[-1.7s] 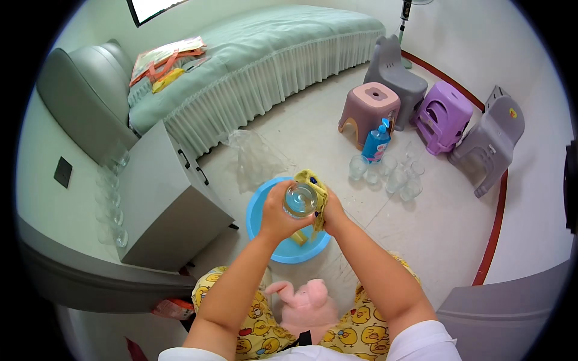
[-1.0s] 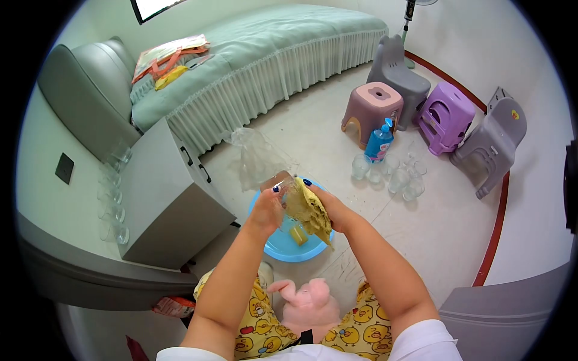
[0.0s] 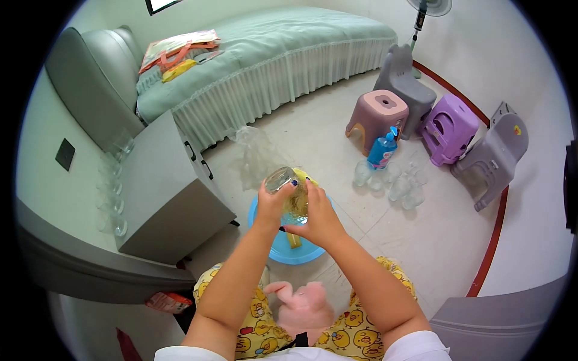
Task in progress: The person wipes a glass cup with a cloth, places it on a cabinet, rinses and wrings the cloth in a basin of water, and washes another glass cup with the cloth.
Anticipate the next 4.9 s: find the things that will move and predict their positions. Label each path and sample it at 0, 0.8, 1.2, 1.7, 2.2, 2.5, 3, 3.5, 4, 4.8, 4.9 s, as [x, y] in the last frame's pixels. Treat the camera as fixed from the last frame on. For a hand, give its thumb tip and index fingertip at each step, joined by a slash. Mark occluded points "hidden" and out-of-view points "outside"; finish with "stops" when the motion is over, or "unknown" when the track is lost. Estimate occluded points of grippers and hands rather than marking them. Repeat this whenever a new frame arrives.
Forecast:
clear glass cup: [288, 194] [307, 177] [294, 185] [291, 186] [300, 190] [294, 188] [295, 185] [303, 191] [302, 192] [304, 194] [306, 198]
yellow cloth: [303, 190] [278, 189] [265, 190] [276, 195] [289, 195] [283, 196] [284, 203] [287, 202] stops
left hand: [293, 185]/[288, 174] [270, 179]/[281, 175] [261, 175]/[281, 168] [268, 176]/[292, 174] [289, 182]/[289, 175] [273, 178]/[290, 174] [271, 175]/[298, 175] [287, 182]/[296, 182] [287, 185]/[302, 184] [297, 191]/[294, 186] [302, 197]/[295, 193]
right hand: [287, 227]/[309, 182] [324, 190]/[308, 183] [311, 196]/[296, 187] [298, 201]/[297, 186] [293, 218]/[315, 176] [294, 216]/[308, 171] [307, 200]/[325, 202] [316, 200]/[322, 207] [315, 193]/[328, 200] [319, 202]/[323, 208] [321, 209]/[322, 214]

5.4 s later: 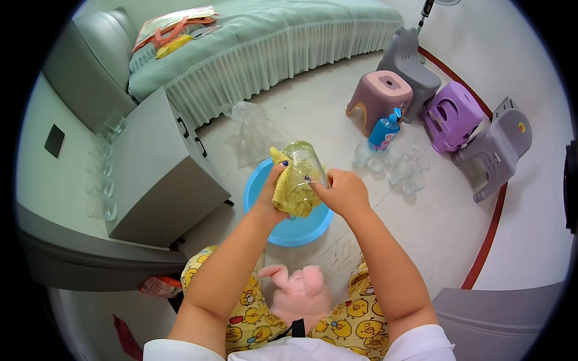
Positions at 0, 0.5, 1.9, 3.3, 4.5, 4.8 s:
clear glass cup: [306, 168] [307, 171] [307, 169] [295, 198] [296, 164] [288, 163]
yellow cloth: [290, 186] [288, 174] [290, 183] [285, 172] [276, 181] [267, 179]
left hand: [287, 165]/[304, 164] [303, 172]/[289, 153] [287, 160]/[306, 162] [277, 159]/[294, 162] [266, 159]/[283, 153] [256, 155]/[277, 148]
right hand: [315, 182]/[331, 189] [321, 182]/[327, 190] [317, 184]/[325, 192] [307, 205]/[312, 213] [315, 171]/[319, 156] [300, 195]/[308, 149]

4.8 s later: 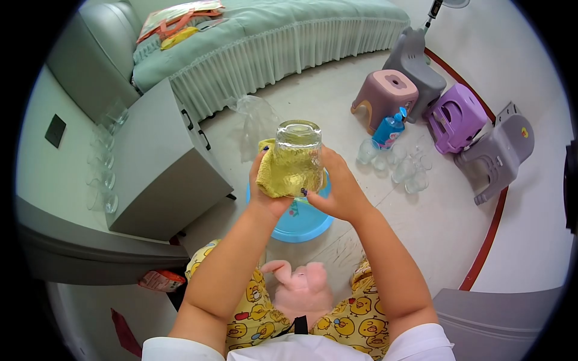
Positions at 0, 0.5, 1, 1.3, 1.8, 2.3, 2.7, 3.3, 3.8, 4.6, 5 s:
clear glass cup: [298, 158] [310, 167] [310, 166] [317, 162] [319, 163] [332, 166] [353, 160] [327, 178] [327, 195] [316, 210] [308, 220]
yellow cloth: [276, 173] [280, 169] [282, 169] [286, 170] [286, 171] [324, 178] [248, 140] [299, 170] [302, 183] [275, 152] [294, 167]
left hand: [266, 149]/[287, 143] [269, 151]/[291, 145] [273, 155]/[294, 150] [275, 152]/[295, 150] [283, 160]/[297, 152] [328, 208]/[329, 191] [260, 145]/[255, 135] [296, 164]/[306, 161] [305, 178]/[314, 173] [282, 164]/[270, 139] [293, 170]/[290, 150]
right hand: [310, 190]/[320, 144] [303, 195]/[316, 147] [294, 196]/[312, 148] [299, 188]/[319, 145] [302, 182]/[313, 154] [352, 158]/[318, 159] [382, 143]/[344, 154] [345, 154]/[311, 176] [313, 199]/[311, 200] [309, 225]/[320, 195] [302, 224]/[304, 220]

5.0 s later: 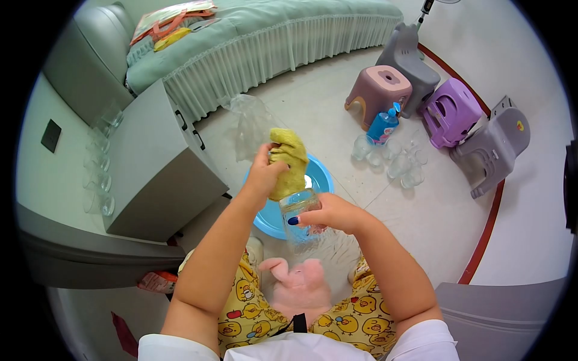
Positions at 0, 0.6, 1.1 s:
clear glass cup: [303, 216] [300, 217] [323, 187]
yellow cloth: [287, 163] [294, 167] [256, 167]
left hand: [286, 167]/[283, 146] [284, 174]/[295, 156] [255, 163]/[246, 149]
right hand: [296, 220]/[299, 216] [301, 202]/[291, 213] [327, 172]/[313, 187]

